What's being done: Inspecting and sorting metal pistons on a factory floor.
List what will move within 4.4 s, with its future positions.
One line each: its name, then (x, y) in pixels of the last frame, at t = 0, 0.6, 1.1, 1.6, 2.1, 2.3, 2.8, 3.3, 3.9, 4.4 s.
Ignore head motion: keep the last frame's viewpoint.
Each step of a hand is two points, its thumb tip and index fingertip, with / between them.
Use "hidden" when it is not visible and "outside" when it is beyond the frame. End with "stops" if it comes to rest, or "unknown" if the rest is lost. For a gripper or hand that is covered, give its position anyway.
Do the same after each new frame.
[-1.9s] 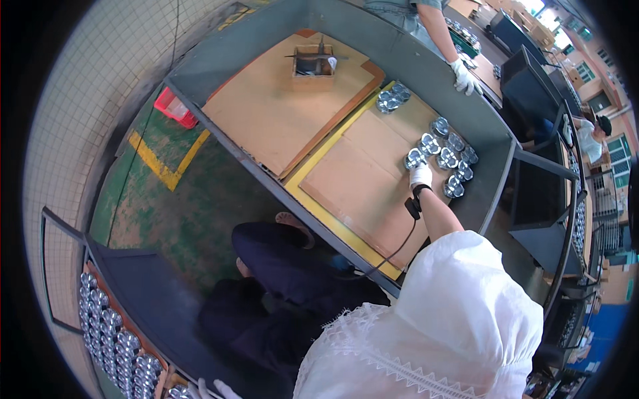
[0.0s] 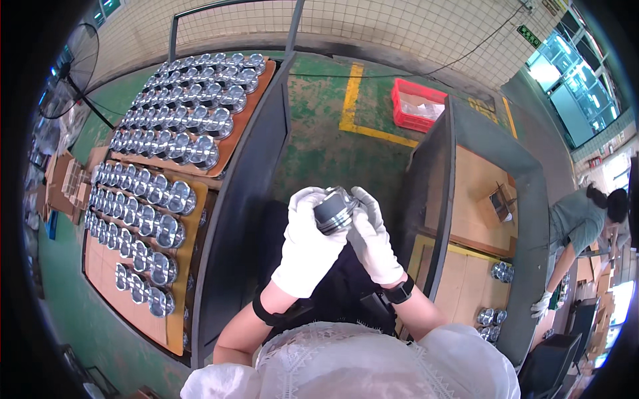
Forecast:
shiny metal piston: (334, 210) (341, 206) (337, 211) (343, 231) (78, 289) (92, 279) hidden hidden hidden hidden
shiny metal piston: hidden hidden hidden hidden hidden hidden hidden (452, 336) (466, 310) (451, 277)
left hand: (345, 220)/(324, 196) (335, 229)/(319, 203) (333, 221)/(314, 199) (344, 242)/(330, 210) (117, 269)/(101, 269) (110, 272)/(102, 267) (151, 249)/(150, 240) (277, 247)/(274, 228) (305, 264)/(299, 244) (294, 264)/(293, 250)
right hand: (366, 206)/(350, 195) (357, 211)/(356, 188) (370, 217)/(346, 198) (374, 210)/(345, 194) (452, 197)/(434, 182) (499, 225)/(492, 212) (483, 318)/(477, 314) (448, 351)/(451, 354) (462, 313)/(453, 313) (440, 279)/(440, 283)

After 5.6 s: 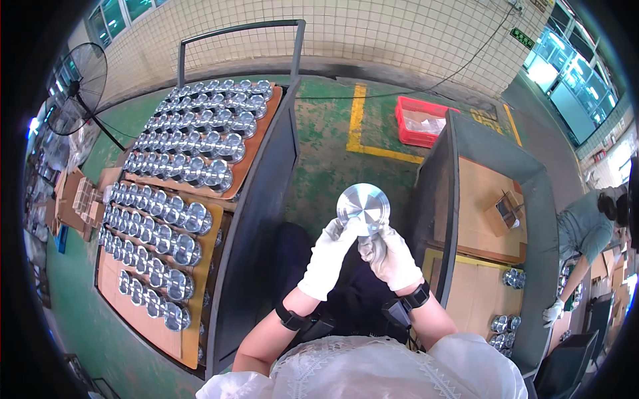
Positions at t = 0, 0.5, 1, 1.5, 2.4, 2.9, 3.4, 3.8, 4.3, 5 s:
shiny metal piston: (362, 209) (364, 224) (352, 230) (356, 230) (320, 259) (151, 291) (126, 273) hidden hidden hidden
shiny metal piston: (515, 339) (515, 339) (515, 339) (515, 339) (515, 339) (515, 339) (515, 339) (515, 339) (515, 339) (519, 372)
left hand: (357, 226)/(357, 220) (365, 241)/(354, 219) (357, 243)/(341, 219) (349, 249)/(334, 226) (332, 267)/(304, 242) (155, 297)/(145, 293) (126, 289)/(121, 287) (283, 185)/(288, 180) (343, 226)/(352, 224) (285, 266)/(297, 265)
right hand: (388, 225)/(370, 225) (384, 219)/(359, 216) (383, 221)/(359, 212) (375, 232)/(362, 215) (341, 218)/(313, 219) (388, 209)/(365, 200) (522, 269)/(521, 259) (475, 345)/(475, 347) (475, 353)/(485, 359) (481, 360)/(474, 361)

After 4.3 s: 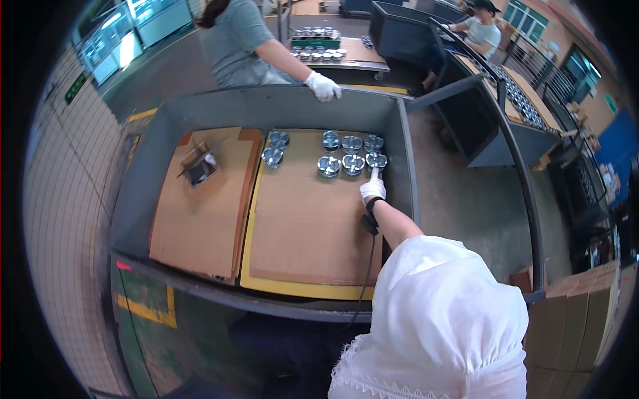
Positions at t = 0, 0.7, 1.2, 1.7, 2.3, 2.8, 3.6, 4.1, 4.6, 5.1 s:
shiny metal piston: (376, 161) (401, 154) (380, 186) (307, 227) (166, 363) (200, 396) outside outside stops
right hand: (367, 186)/(376, 168) (379, 167)/(380, 172) (367, 190)/(367, 195) (314, 225)/(317, 228) (178, 339)/(181, 357) (203, 382)/(211, 393) (212, 397)/outside (213, 397)/outside (216, 394)/outside outside

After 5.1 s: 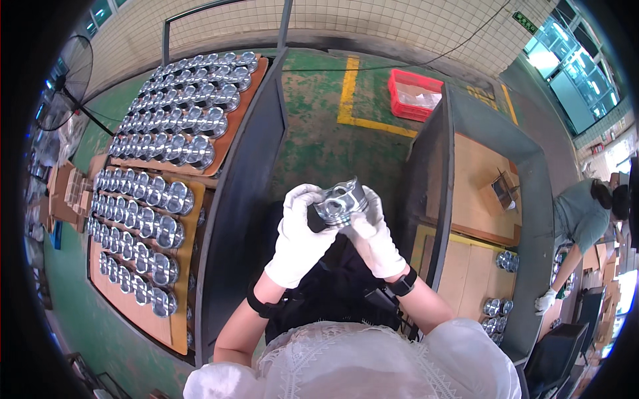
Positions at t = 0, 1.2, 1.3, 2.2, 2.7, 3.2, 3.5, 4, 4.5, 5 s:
shiny metal piston: (340, 203) (364, 220) (363, 220) (338, 218) (363, 232) (241, 260) (100, 280) (102, 263) hidden hidden
left hand: (334, 223)/(321, 197) (367, 240)/(352, 202) (366, 239)/(351, 201) (355, 232)/(327, 208) (354, 249)/(354, 223) (246, 276)/(222, 253) (102, 285)/(93, 287) (103, 261)/(97, 259) (191, 156)/(196, 156) (249, 166)/(258, 166)
right hand: (360, 209)/(350, 190) (396, 196)/(366, 189) (395, 196)/(365, 189) (357, 206)/(342, 206) (391, 201)/(361, 197) (359, 211)/(333, 191) (413, 187)/(393, 175) (497, 221)/(484, 209) (493, 293)/(494, 292) (470, 322)/(481, 323)

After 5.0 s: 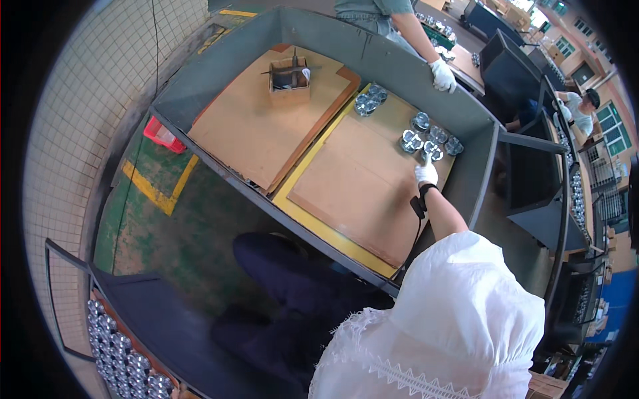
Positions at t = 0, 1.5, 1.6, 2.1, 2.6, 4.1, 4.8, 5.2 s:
shiny metal piston: (411, 141) (166, 271) (161, 301) (176, 345) (189, 350) (199, 350) (195, 361) (201, 346)
left hand: (172, 364)/(173, 355) (217, 330)/(198, 314) (209, 329)/(191, 315) (203, 337)/(187, 335) (209, 334)/(182, 346) (222, 332)/(188, 340) (211, 356)/(189, 331) (214, 345)/(201, 323)
right hand: (403, 170)/(410, 158) (203, 255)/(192, 269) (193, 282)/(186, 294) (190, 315)/(187, 329) (196, 312)/(189, 320) (197, 303)/(188, 320) (208, 348)/(191, 322) (221, 353)/(192, 316)

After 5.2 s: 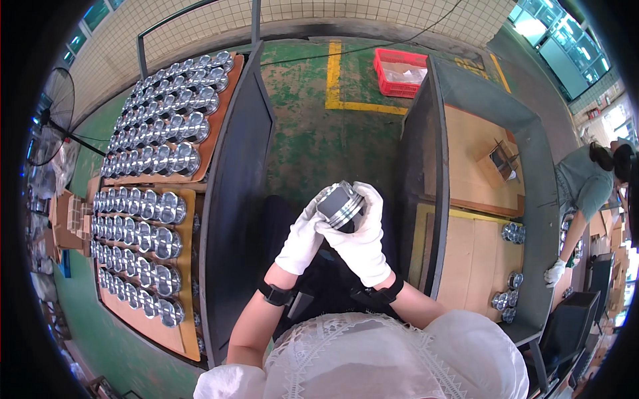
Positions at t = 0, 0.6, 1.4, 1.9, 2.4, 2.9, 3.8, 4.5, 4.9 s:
shiny metal piston: (339, 205) (357, 229) (287, 256) (172, 350) hidden hidden hidden (171, 343) (171, 343)
shiny metal piston: (500, 300) (500, 300) hidden hidden hidden (496, 303) (482, 193) (329, 188) (333, 193)
left hand: (324, 214)/(329, 192) (362, 245)/(347, 210) (308, 260)/(281, 235) (182, 350)/(163, 353) (205, 303)/(186, 292) (297, 257)/(292, 243) (345, 240)/(346, 228) (326, 218)/(315, 198) (327, 209)/(326, 199)
right hand: (322, 224)/(358, 186) (391, 193)/(348, 184) (339, 210)/(327, 196) (436, 190)/(417, 182) (474, 252)/(478, 249) (489, 304)/(493, 306) (482, 214)/(476, 207) (359, 201)/(339, 202) (357, 204)/(338, 206)

